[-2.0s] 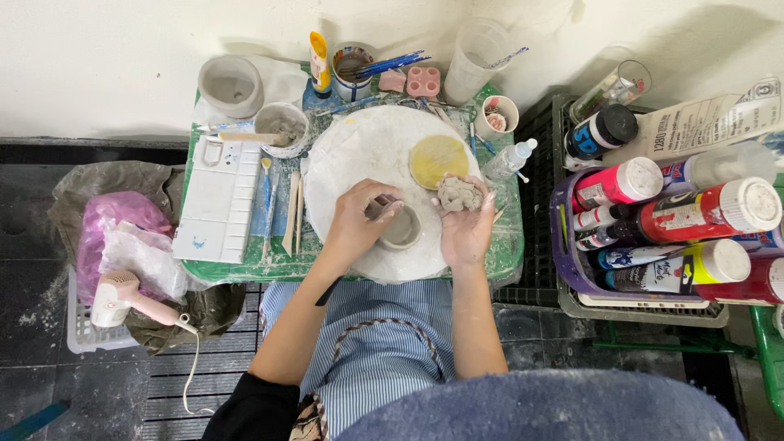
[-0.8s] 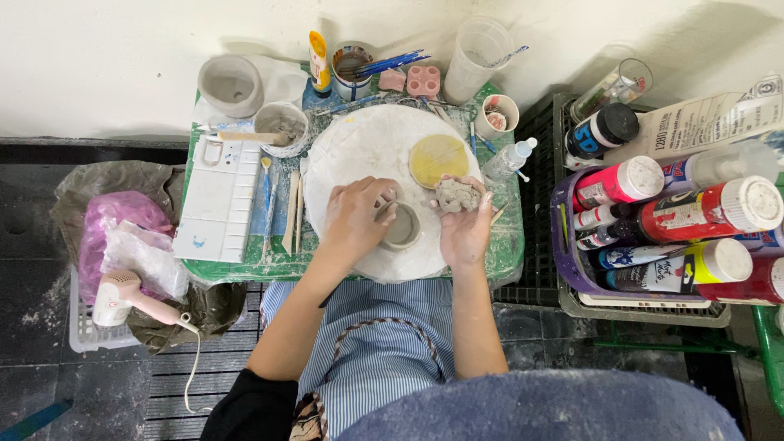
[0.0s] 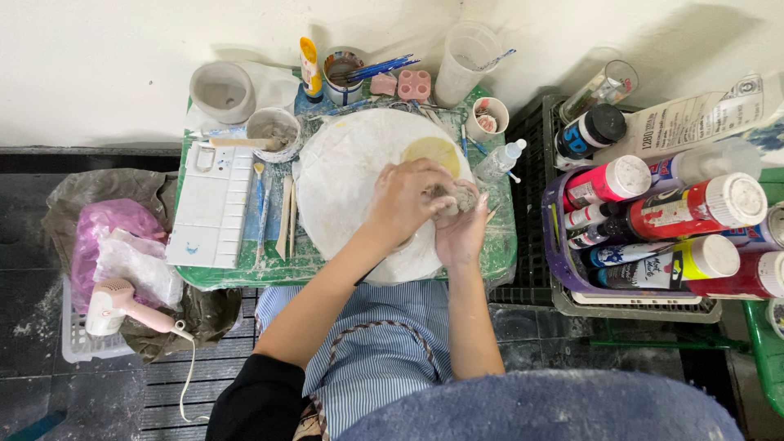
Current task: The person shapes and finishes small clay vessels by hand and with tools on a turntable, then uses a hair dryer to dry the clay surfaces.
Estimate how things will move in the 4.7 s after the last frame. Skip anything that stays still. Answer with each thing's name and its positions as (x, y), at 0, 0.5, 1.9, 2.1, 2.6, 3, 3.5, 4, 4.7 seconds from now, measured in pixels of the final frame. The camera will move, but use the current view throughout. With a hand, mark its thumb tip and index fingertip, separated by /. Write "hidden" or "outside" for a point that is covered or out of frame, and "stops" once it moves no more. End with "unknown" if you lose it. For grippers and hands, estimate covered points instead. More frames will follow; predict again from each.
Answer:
left hand: (450, 203)/(450, 190) (416, 205)/(422, 178) (413, 240)/(401, 201) (405, 236)/(392, 198) (406, 230)/(399, 200) (379, 215)/(380, 193) (392, 208)/(394, 200) (386, 208)/(392, 192) (401, 236)/(387, 189)

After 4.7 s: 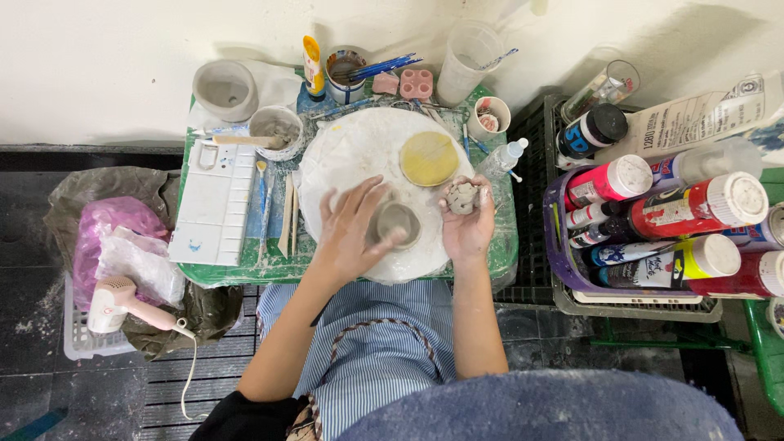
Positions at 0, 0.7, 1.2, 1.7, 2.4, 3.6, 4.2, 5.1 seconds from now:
small gray clay cup with handle: (397, 227) (402, 226) (398, 226) (392, 201) stops
left hand: (401, 236)/(387, 189) (423, 244)/(422, 231) (420, 250)/(378, 187) (411, 226)/(372, 152) (391, 213)/(369, 174) (380, 183)/(371, 167) (376, 162)/(374, 136) (417, 226)/(371, 167)
right hand: (487, 189)/(475, 183) (486, 190)/(475, 184) (487, 190)/(475, 184) (485, 189)/(473, 182) (479, 192)/(468, 191) (467, 193)/(467, 186) (467, 194)/(465, 190) (449, 198)/(470, 187)

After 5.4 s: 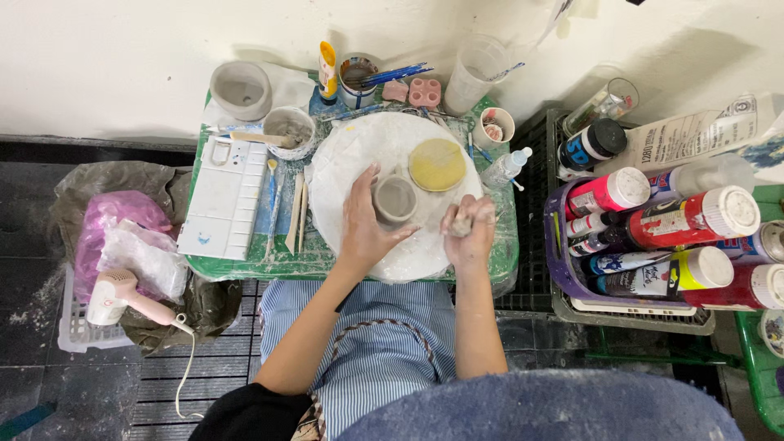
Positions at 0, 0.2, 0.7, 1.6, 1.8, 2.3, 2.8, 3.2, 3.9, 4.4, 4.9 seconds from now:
lump of gray clay: (462, 222) (467, 233) (344, 309) (424, 295) (390, 288) (350, 286) (354, 163) (361, 189) stops
slim wooden modeling tool: (303, 216) (303, 216) (303, 216) (303, 216) (303, 216) (303, 216) (303, 216) (298, 220) (284, 216) (279, 212) (274, 217)
left hand: (418, 229)/(372, 164) (414, 231)/(367, 172) (333, 284)/(353, 267) (376, 288)/(425, 271) (369, 261)/(399, 240) (343, 258)/(361, 279) (371, 167)/(361, 139) (304, 236)/(285, 219) (275, 242)/(267, 234) (271, 240)/(260, 235) (295, 243)/(276, 238)
right hand: (493, 204)/(469, 215) (516, 214)/(481, 227) (342, 309)/(330, 277) (425, 278)/(421, 280) (392, 305)/(396, 259) (386, 304)/(400, 239) (428, 241)/(427, 223) (446, 214)/(447, 198) (457, 223)/(460, 208) (454, 224)/(457, 209) (440, 233)/(442, 217)

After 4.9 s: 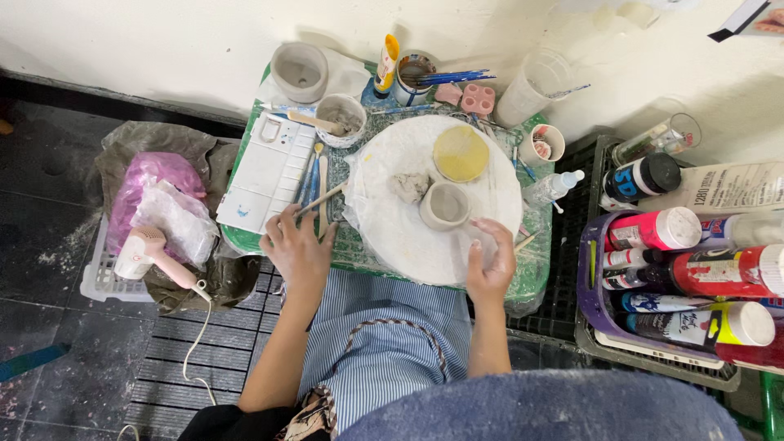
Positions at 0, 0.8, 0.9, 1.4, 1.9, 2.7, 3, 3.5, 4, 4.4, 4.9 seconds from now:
lump of gray clay: (409, 186) (409, 186) (409, 186) (413, 191) (389, 167) (386, 163) (383, 161) (381, 166) (382, 179) stops
slim wooden modeling tool: (321, 198) (290, 179) (269, 156) stops
flat wooden clay knife: (322, 196) (314, 246) (313, 252) (472, 232) (470, 227) (483, 225) (498, 244) (468, 265) (488, 255) (475, 253) (469, 235)
left hand: (329, 228)/(312, 220) (286, 210)/(274, 209) (350, 241)/(325, 235) (409, 224)/(426, 180) (397, 184)/(394, 142) (408, 197)/(399, 153) (409, 195)/(398, 153) (410, 199)/(397, 160) (414, 209)/(396, 171) stops
right hand: (475, 240)/(480, 224) (466, 253)/(477, 241) (434, 269)/(453, 254) (466, 232)/(471, 220) (465, 228)/(469, 215) (478, 226)/(482, 219) (484, 239)/(485, 228) (457, 260)/(457, 252) (498, 273)/(492, 248) (478, 261)/(482, 252) (474, 244)/(475, 237)

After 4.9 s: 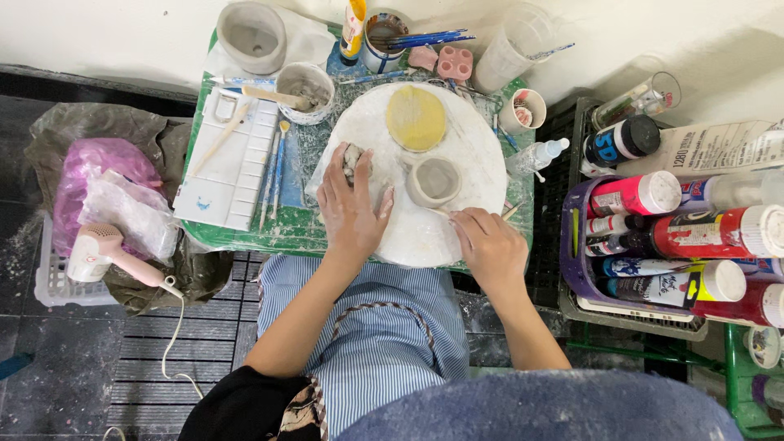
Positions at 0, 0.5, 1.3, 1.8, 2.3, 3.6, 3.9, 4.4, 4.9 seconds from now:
lump of gray clay: (353, 160) (353, 159) (356, 159) (355, 161) (356, 166) (373, 208) (374, 209) stops
flat wooden clay knife: (451, 216) (448, 213) (446, 217) (442, 216) (439, 217) (445, 211) (437, 215) (440, 199) (437, 206)
left hand: (390, 191)/(368, 152) (390, 192)/(369, 153) (389, 192)/(369, 153) (388, 194)/(370, 155) (388, 197)/(370, 160) (385, 223)/(383, 194) (384, 232)/(389, 201) stops
right hand: (456, 225)/(457, 218) (457, 219)/(460, 214) (453, 223)/(459, 220) (449, 222)/(454, 219) (444, 225)/(454, 225) (451, 220)/(460, 221) (448, 223)/(455, 224) (450, 205)/(457, 211) (444, 215)/(450, 214)

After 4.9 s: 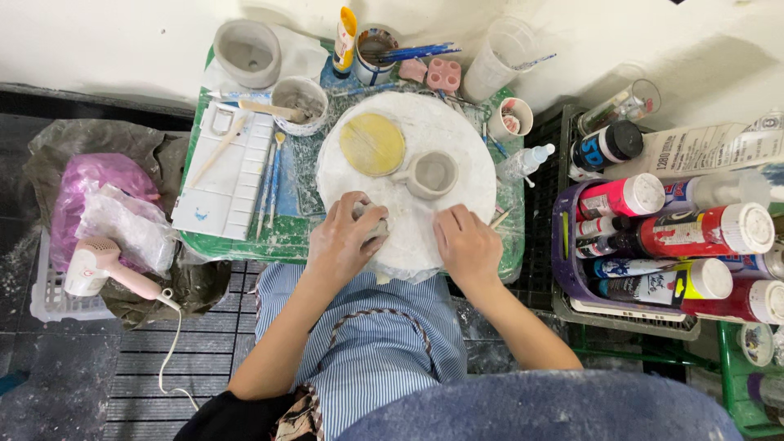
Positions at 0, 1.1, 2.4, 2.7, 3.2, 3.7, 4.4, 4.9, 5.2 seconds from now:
lump of gray clay: (370, 220) (364, 170) (367, 165) (365, 165) (366, 164) (366, 161) (364, 161) (370, 153) (373, 146)
flat wooden clay knife: (430, 212) (451, 220) (443, 205) (443, 204) (456, 213) (439, 208) (447, 218) (444, 207) (445, 201)
left hand: (382, 240)/(384, 213) (375, 197)/(369, 150) (380, 184)/(374, 143) (379, 182)/(373, 141) (377, 180)/(371, 139) (378, 179)/(373, 139) (378, 179)/(371, 138) (380, 177)/(380, 136) (379, 171)/(384, 132)
right hand: (437, 221)/(443, 220) (464, 225)/(462, 218) (462, 203)/(458, 200) (462, 204)/(460, 202) (462, 216)/(461, 210) (451, 211)/(451, 208) (458, 224)/(459, 221) (456, 210)/(458, 209) (454, 202)/(458, 201)

